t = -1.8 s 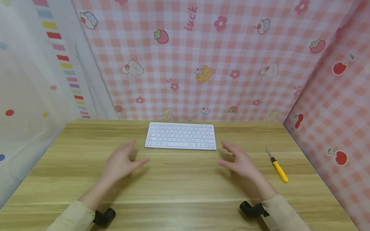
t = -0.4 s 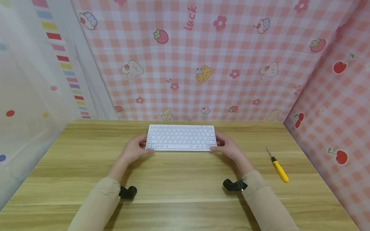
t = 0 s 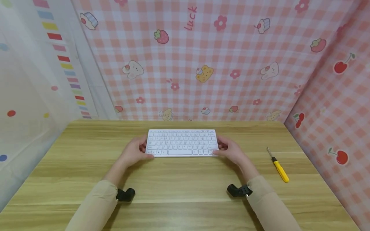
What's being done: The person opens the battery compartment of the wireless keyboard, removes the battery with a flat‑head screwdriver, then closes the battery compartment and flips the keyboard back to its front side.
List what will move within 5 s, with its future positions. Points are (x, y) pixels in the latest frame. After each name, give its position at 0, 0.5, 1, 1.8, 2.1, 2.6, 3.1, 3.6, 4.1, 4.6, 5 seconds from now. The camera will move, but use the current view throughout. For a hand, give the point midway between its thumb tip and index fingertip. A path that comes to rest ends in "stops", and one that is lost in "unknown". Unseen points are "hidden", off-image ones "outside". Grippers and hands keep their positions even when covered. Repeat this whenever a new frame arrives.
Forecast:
white wireless keyboard: (182, 143) (183, 148) (183, 155) (183, 164) stops
left hand: (154, 148) (152, 149) (150, 156) (147, 165) (146, 167) (146, 166) (169, 156) (201, 164) (215, 165) (217, 167) (219, 163)
right hand: (212, 142) (213, 149) (215, 156) (218, 163) (218, 165) (218, 166) (218, 166) (221, 162) (232, 156) (239, 155) (240, 155)

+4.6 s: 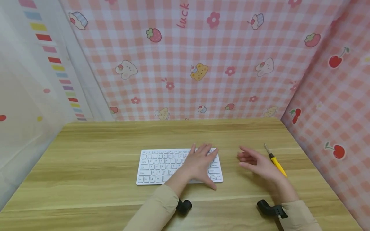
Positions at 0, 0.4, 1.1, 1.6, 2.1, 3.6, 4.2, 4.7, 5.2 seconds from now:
white wireless keyboard: (180, 166) (180, 164) (185, 151) (182, 147) (181, 143) (193, 140) (188, 152) (185, 157) (182, 165)
small white battery cover: hidden hidden hidden hidden hidden hidden (217, 139) (214, 140) (209, 147)
left hand: (215, 165) (216, 162) (216, 138) (207, 125) (198, 119) (168, 122) (154, 146) (148, 152) (146, 160)
right hand: (236, 153) (237, 153) (224, 154) (220, 151) (219, 151) (220, 153) (224, 150) (223, 150) (219, 155)

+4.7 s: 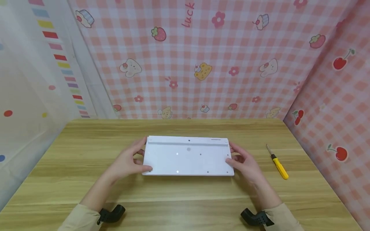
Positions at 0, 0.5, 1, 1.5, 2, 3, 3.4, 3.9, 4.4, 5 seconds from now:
white wireless keyboard: (188, 156) (184, 163) (184, 167) stops
small white battery cover: (217, 139) (212, 147) (210, 150) stops
left hand: (151, 150) (148, 158) (148, 161) stops
right hand: (225, 150) (221, 155) (219, 157) (219, 158) (218, 159) (218, 161) (218, 161) (220, 158) (216, 155) (209, 151)

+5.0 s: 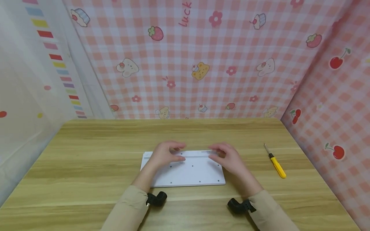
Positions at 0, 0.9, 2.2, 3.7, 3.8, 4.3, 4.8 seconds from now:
small white battery cover: (206, 152) (205, 152) (211, 152) (233, 148) stops
right hand: (207, 151) (204, 151) (205, 150) (233, 145) (232, 145) (236, 143) (252, 145)

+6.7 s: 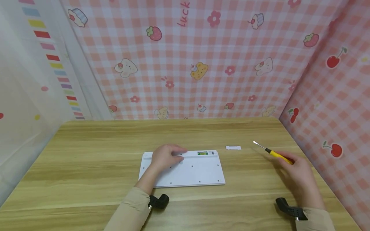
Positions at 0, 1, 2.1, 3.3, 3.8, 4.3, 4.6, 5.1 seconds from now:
yellow-handled screwdriver: (275, 154) (245, 148) (226, 144) (217, 141) (225, 144) stops
right hand: (270, 153) (246, 147) (224, 141) (214, 138) (225, 139) (228, 141) stops

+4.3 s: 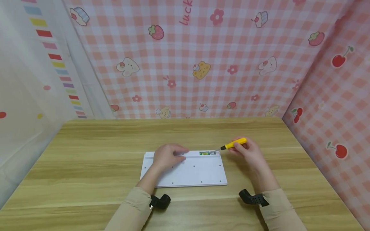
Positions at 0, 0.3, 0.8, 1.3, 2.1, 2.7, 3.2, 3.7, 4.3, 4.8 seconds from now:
yellow-handled screwdriver: (230, 145) (230, 145) (229, 145) (229, 145) (230, 145) (230, 145) (228, 143) (230, 143) (237, 143) (260, 151)
right hand: (231, 141) (231, 141) (231, 141) (231, 141) (232, 141) (232, 141) (230, 140) (231, 138) (238, 141) (261, 149)

